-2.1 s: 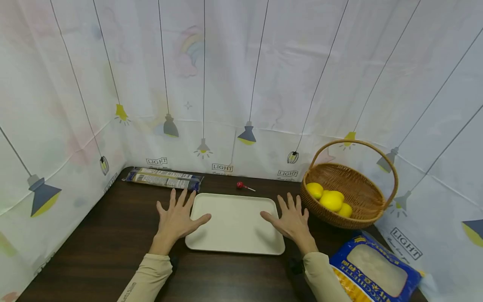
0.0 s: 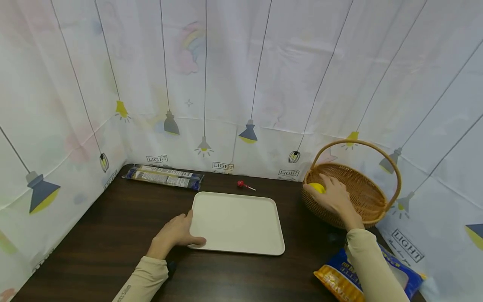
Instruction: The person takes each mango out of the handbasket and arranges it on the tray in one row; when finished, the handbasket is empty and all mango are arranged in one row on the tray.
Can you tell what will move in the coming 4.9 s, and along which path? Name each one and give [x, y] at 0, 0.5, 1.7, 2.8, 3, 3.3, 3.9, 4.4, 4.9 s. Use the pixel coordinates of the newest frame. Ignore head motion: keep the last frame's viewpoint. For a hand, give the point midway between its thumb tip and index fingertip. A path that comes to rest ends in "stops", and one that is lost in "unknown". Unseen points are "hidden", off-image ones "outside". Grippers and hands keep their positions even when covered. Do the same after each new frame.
yellow mango: [317, 189] [317, 189] [314, 190] [318, 183] [314, 181] [301, 180] [256, 196] [235, 202] [222, 204]
right hand: [319, 178] [328, 180] [322, 185] [325, 177] [322, 175] [310, 177] [266, 192] [244, 197] [233, 201]

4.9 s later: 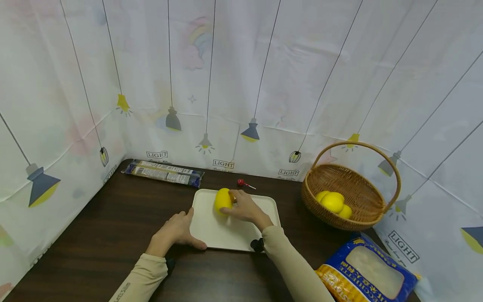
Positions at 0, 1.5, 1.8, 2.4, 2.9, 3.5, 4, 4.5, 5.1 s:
yellow mango: [223, 202] [211, 202] [206, 202] stops
yellow mango: [333, 202] [333, 202] [333, 202] [333, 202] [333, 202] [331, 201] [332, 199] [330, 191] [307, 185]
right hand: [234, 199] [230, 194] [255, 188] [305, 184] [332, 188] [333, 194] [335, 192] [334, 184] [311, 178]

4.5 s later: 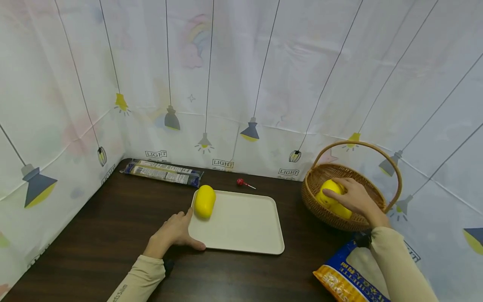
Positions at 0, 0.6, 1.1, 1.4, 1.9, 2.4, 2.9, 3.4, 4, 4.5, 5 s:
yellow mango: [330, 191] [307, 185] [275, 188] [257, 193] [237, 199] [226, 200] stops
right hand: [334, 184] [311, 177] [279, 181] [261, 187] [241, 193] [231, 193] [228, 195] [230, 194] [251, 190] [278, 182] [309, 179]

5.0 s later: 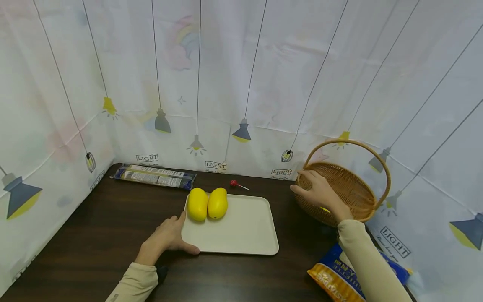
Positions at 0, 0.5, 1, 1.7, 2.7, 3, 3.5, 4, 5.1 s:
yellow mango: [332, 209] [332, 209] [332, 209] [331, 207] [328, 203] [327, 198] [324, 190] [311, 182] [272, 184]
right hand: [301, 178] [320, 185] [325, 192] [328, 200] [328, 197] [326, 194] [323, 186] [312, 178] [274, 181]

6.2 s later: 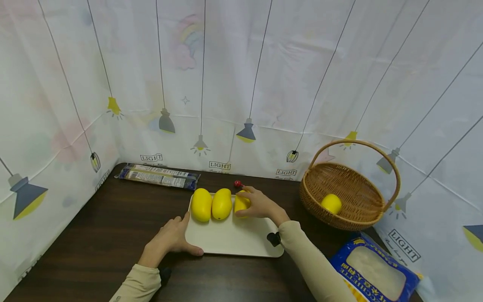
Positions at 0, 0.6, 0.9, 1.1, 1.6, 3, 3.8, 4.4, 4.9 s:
right hand: [245, 203] [244, 203] [251, 198] [260, 195] [289, 182] [325, 190] [332, 202] [330, 203] [330, 195]

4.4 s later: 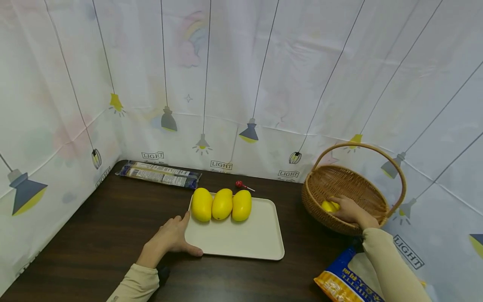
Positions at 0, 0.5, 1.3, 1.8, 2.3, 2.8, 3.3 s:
yellow mango: [330, 207] [332, 199] [320, 186] [297, 189] [273, 199] [263, 210] [262, 209]
right hand: [333, 206] [333, 198] [324, 187] [302, 190] [277, 201] [268, 209] [266, 210]

